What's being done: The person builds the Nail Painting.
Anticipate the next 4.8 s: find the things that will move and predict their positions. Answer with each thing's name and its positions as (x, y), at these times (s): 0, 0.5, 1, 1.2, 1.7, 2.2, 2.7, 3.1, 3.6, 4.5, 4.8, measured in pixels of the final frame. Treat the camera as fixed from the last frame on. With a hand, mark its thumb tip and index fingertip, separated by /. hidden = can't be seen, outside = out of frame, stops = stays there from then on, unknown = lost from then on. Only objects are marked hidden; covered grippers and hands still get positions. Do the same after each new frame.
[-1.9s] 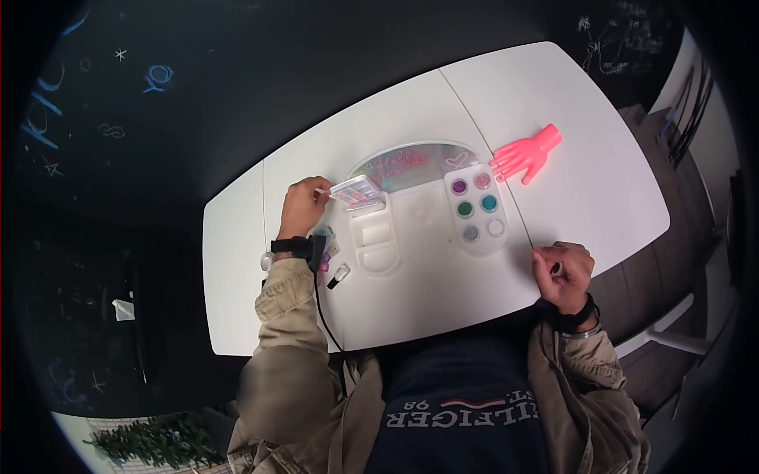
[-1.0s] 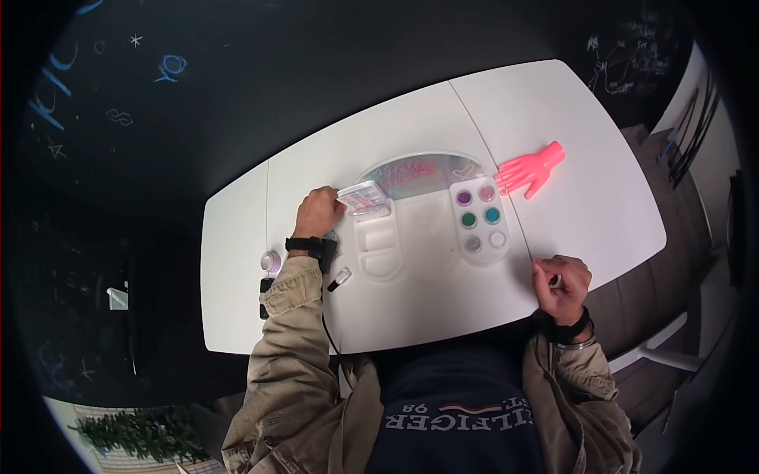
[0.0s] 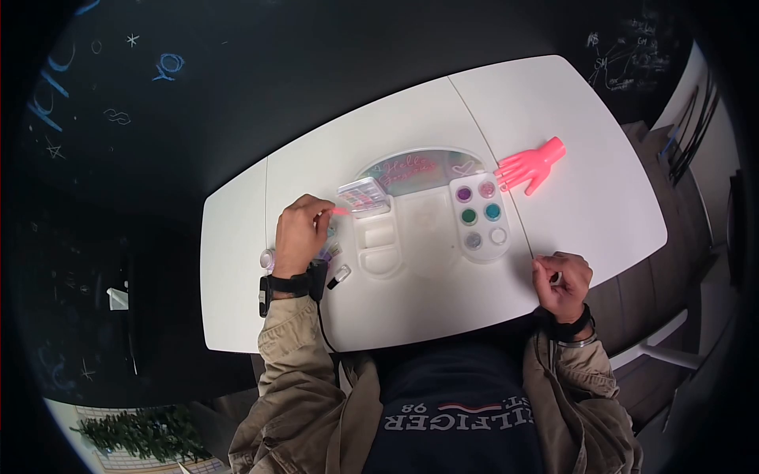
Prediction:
pink nail file: (338, 212) (351, 210) (354, 209) (362, 207) stops
clear plastic lid: (326, 240) (326, 240) (326, 240) (326, 240) (320, 240) (304, 241) stops
small round clear jar: (268, 258) (268, 258) (268, 258) (268, 258) (268, 258) (268, 258) (270, 259) (271, 259) (274, 253) (380, 234) (382, 234)
left hand: (328, 212)/(332, 207) (336, 211)/(338, 206) (336, 211)/(337, 206) (311, 213)/(313, 208) (315, 248)/(304, 239) (316, 248)/(297, 238) (290, 252)/(277, 245) (279, 270)/(264, 243) (277, 262)/(274, 242) (379, 249)/(377, 224) (382, 249)/(379, 223)
right hand: (536, 259)/(541, 261) (536, 259)/(540, 261) (536, 259)/(540, 261) (536, 258)/(541, 262) (535, 264)/(540, 268) (527, 271)/(531, 275) (511, 278)/(516, 283) (482, 286)/(485, 290) (474, 281)/(478, 281) (490, 275)/(497, 278) (490, 273)/(496, 276)

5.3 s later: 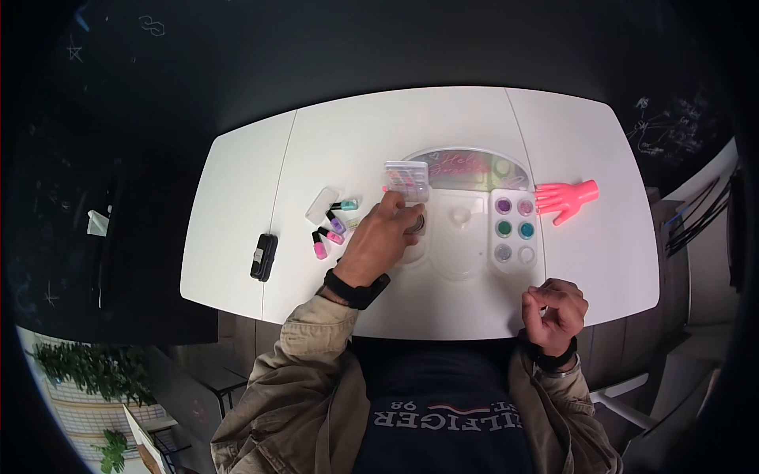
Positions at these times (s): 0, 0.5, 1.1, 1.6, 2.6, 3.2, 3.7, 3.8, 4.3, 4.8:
tiny clear packet: (352, 224) (352, 224) (352, 224) (352, 224) hidden (375, 212) (391, 218) (392, 219) hidden hidden
left hand: (413, 239)/(420, 210) (409, 242)/(411, 216) (413, 261)/(422, 230) (407, 255)/(416, 229) (354, 232)/(349, 218) (370, 214)/(367, 207) (389, 218)/(385, 210) (388, 217)/(385, 211) (333, 209)/(329, 206) (324, 222)/(306, 207)

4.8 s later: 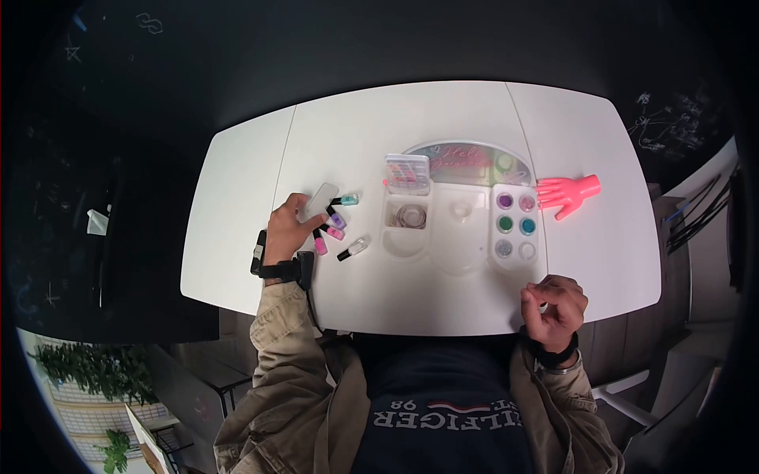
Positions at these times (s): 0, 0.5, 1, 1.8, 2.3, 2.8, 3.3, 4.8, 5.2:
clear plastic lid: (319, 201) (309, 198) (361, 215) (405, 216) stops
light pink nail polish bottle: (319, 242) (319, 242) (319, 242) (319, 242) (319, 242) (319, 242) hidden (309, 228) (330, 230)
left hand: (323, 218)/(305, 203) (321, 215)/(302, 182) (356, 237)/(356, 197) (394, 233)/(404, 207) (401, 234)/(411, 210) (401, 234)/(407, 211) (353, 229)/(353, 207) (310, 232)/(304, 210) (329, 236)/(330, 215)

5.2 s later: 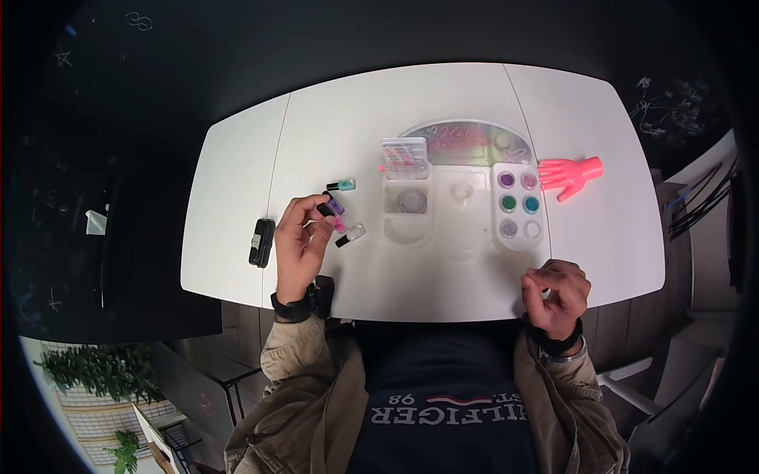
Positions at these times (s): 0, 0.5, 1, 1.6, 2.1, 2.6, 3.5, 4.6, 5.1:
light pink nail polish bottle: (328, 214) (386, 219) stops
hot pink nail polish bottle: (339, 225) (339, 225) (339, 225) (339, 225) (329, 212) (316, 208) (331, 202) (400, 223) (400, 223)
left hand: (327, 221)/(327, 199) (378, 224)/(382, 206) (383, 227)/(387, 210) (322, 211)/(313, 195) (335, 221)/(322, 203) (322, 211)/(315, 201) (329, 205)/(319, 196) (383, 217)/(381, 202) (324, 210)/(330, 195)

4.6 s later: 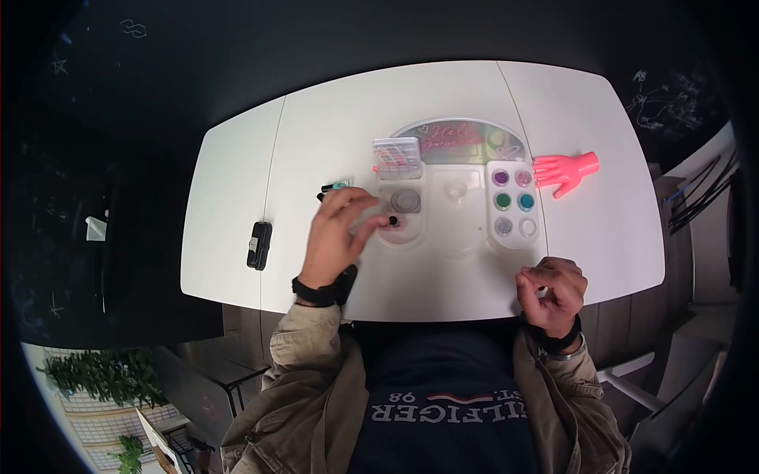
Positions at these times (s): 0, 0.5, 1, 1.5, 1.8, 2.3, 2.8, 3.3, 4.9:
purple nail polish bottle: hidden (330, 205) (325, 200) (398, 219) (399, 221) stops
left hand: (377, 218)/(374, 202) (320, 211)/(325, 197) (322, 205)/(322, 193) (394, 226)/(393, 206) (399, 230)/(401, 205) (387, 220)/(385, 194) (328, 198)/(325, 181) (328, 196)/(328, 185) (409, 232)/(420, 218)

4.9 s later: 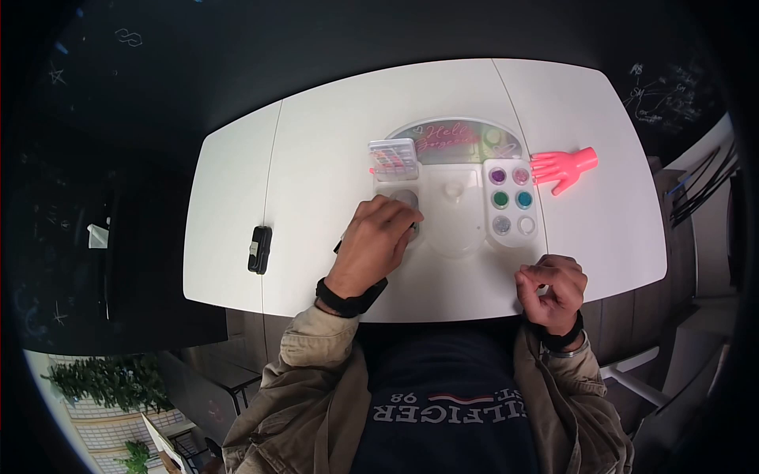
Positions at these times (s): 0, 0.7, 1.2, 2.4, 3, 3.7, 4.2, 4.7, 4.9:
pink practice hand: (565, 167) (565, 167) (565, 167) (565, 167) (565, 167) (565, 167) (566, 165) (532, 175) (498, 205)
clear nail polish bottle: (345, 239) (345, 239) (346, 239) (391, 233) stops
left hand: (407, 233)/(417, 219) (314, 226)/(314, 220) (347, 252)/(340, 238) (384, 243)/(386, 238) (355, 241)/(352, 239) (334, 237)/(326, 238) (335, 237)/(324, 234) (383, 244)/(373, 235) (413, 252)/(399, 223)

